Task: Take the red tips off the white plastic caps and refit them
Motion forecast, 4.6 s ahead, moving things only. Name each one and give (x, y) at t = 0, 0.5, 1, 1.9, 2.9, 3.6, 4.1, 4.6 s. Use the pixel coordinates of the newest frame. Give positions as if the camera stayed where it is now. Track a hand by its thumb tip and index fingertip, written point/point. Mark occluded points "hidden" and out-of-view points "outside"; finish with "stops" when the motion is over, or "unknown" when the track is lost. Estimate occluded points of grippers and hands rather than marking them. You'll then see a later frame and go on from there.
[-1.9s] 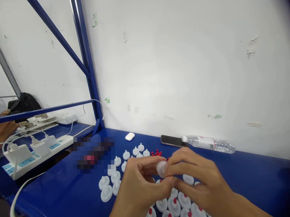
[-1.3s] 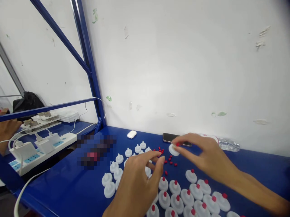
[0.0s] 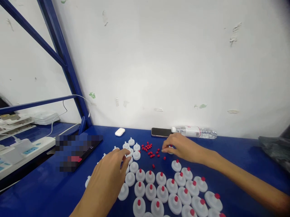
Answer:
white plastic cap: hidden hidden (135, 165) (144, 154) (148, 155) (151, 150) (151, 153) (160, 151)
small red tip: hidden hidden hidden (160, 149) (157, 155) (158, 155) hidden hidden
left hand: (126, 155)/(130, 155) (132, 156)/(136, 154) (134, 161)/(134, 166) (146, 153)/(149, 151) (150, 155)/(152, 147) (162, 157)/(149, 135) (162, 158)/(144, 133) (149, 151)/(143, 140)
right hand: (162, 151)/(164, 154) (164, 160)/(163, 158) (165, 149)/(165, 151) (161, 154)/(155, 146) (157, 163)/(148, 148) (155, 163)/(148, 137) (157, 167)/(148, 140) (160, 142)/(158, 145)

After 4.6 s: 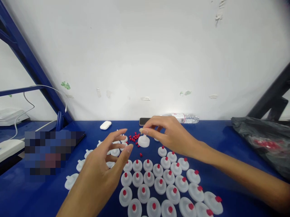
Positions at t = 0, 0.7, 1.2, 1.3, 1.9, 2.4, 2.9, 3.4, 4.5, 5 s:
white plastic cap: (144, 141) (155, 146) hidden hidden hidden hidden hidden hidden hidden hidden
white plastic cap: hidden hidden (112, 156) (112, 155) (121, 150) (122, 142) (129, 143) (131, 145) (147, 148) hidden
small red tip: hidden (144, 142) (145, 142) (144, 143) (135, 143) (133, 145) hidden hidden hidden hidden
left hand: (131, 142)/(126, 132) (112, 164)/(111, 166) (114, 149)/(114, 156) (116, 147)/(116, 152) (134, 149)/(131, 139) (134, 144)/(126, 134) (142, 145)/(135, 131) (144, 149)/(137, 134) (103, 179)/(108, 173) (106, 163)/(108, 171)
right hand: (143, 131)/(142, 135) (148, 144)/(148, 142) (147, 145)/(150, 147) (147, 143)/(147, 145) (136, 147)/(134, 146) (134, 146)/(132, 145) (135, 150)/(125, 129) (136, 152)/(127, 136) (147, 142)/(146, 145) (142, 156)/(142, 158)

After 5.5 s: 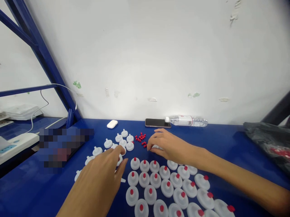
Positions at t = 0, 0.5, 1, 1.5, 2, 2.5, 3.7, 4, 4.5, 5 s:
white plastic cap: (119, 187) (121, 190) (131, 170) (137, 156) (137, 152) (139, 143) (172, 126) (181, 141) stops
small red tip: (148, 154) (148, 153) (144, 147) (146, 143) (147, 141) (147, 143) (173, 121) (176, 125) (180, 131) (183, 135)
left hand: (121, 156)/(124, 155) (119, 186)/(116, 188) (122, 164)/(127, 172) (120, 157)/(133, 157) (127, 152)/(137, 151) (141, 146)/(138, 135) (97, 140)/(99, 133) (94, 142)/(109, 139) (85, 187)/(98, 177) (100, 177)/(104, 185)
right hand: (151, 152)/(148, 152) (149, 156)/(147, 157) (143, 152)/(143, 150) (145, 149)/(143, 146) (146, 149)/(143, 144) (147, 146)/(145, 143) (171, 125)/(171, 124) (181, 134)/(179, 133) (152, 149)/(149, 149) (152, 144)/(151, 142)

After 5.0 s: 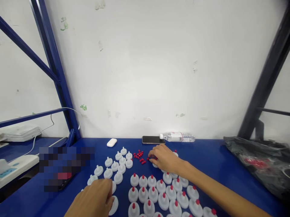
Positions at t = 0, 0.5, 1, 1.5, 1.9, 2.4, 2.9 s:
white plastic cap: hidden (123, 179) (127, 171) (136, 166) (137, 165) (143, 164) (143, 165)
left hand: (106, 192)/(108, 201) (117, 175)/(119, 179) (127, 172)/(131, 169) (137, 166)/(141, 165) (140, 165)/(140, 160) unknown
right hand: (150, 160)/(149, 158) (150, 161)/(150, 163) (147, 165)/(145, 163) (144, 167)/(142, 166) (142, 168)/(143, 164) (145, 168)/(144, 164) (144, 170)/(142, 167)

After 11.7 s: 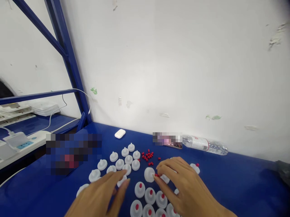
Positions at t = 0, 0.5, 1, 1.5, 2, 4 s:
white plastic cap: (150, 175) (155, 177) stops
white plastic cap: (121, 181) (121, 181) (125, 180) (133, 171) (135, 173) (164, 165)
small red tip: (157, 175) hidden hidden hidden hidden (157, 169)
small red tip: hidden hidden hidden (143, 164) (141, 172) hidden
right hand: (160, 176)/(158, 181) (160, 171)/(158, 175) (147, 178)/(146, 177) (146, 170)/(142, 169) (143, 177)/(137, 173) (164, 161)/(161, 165)

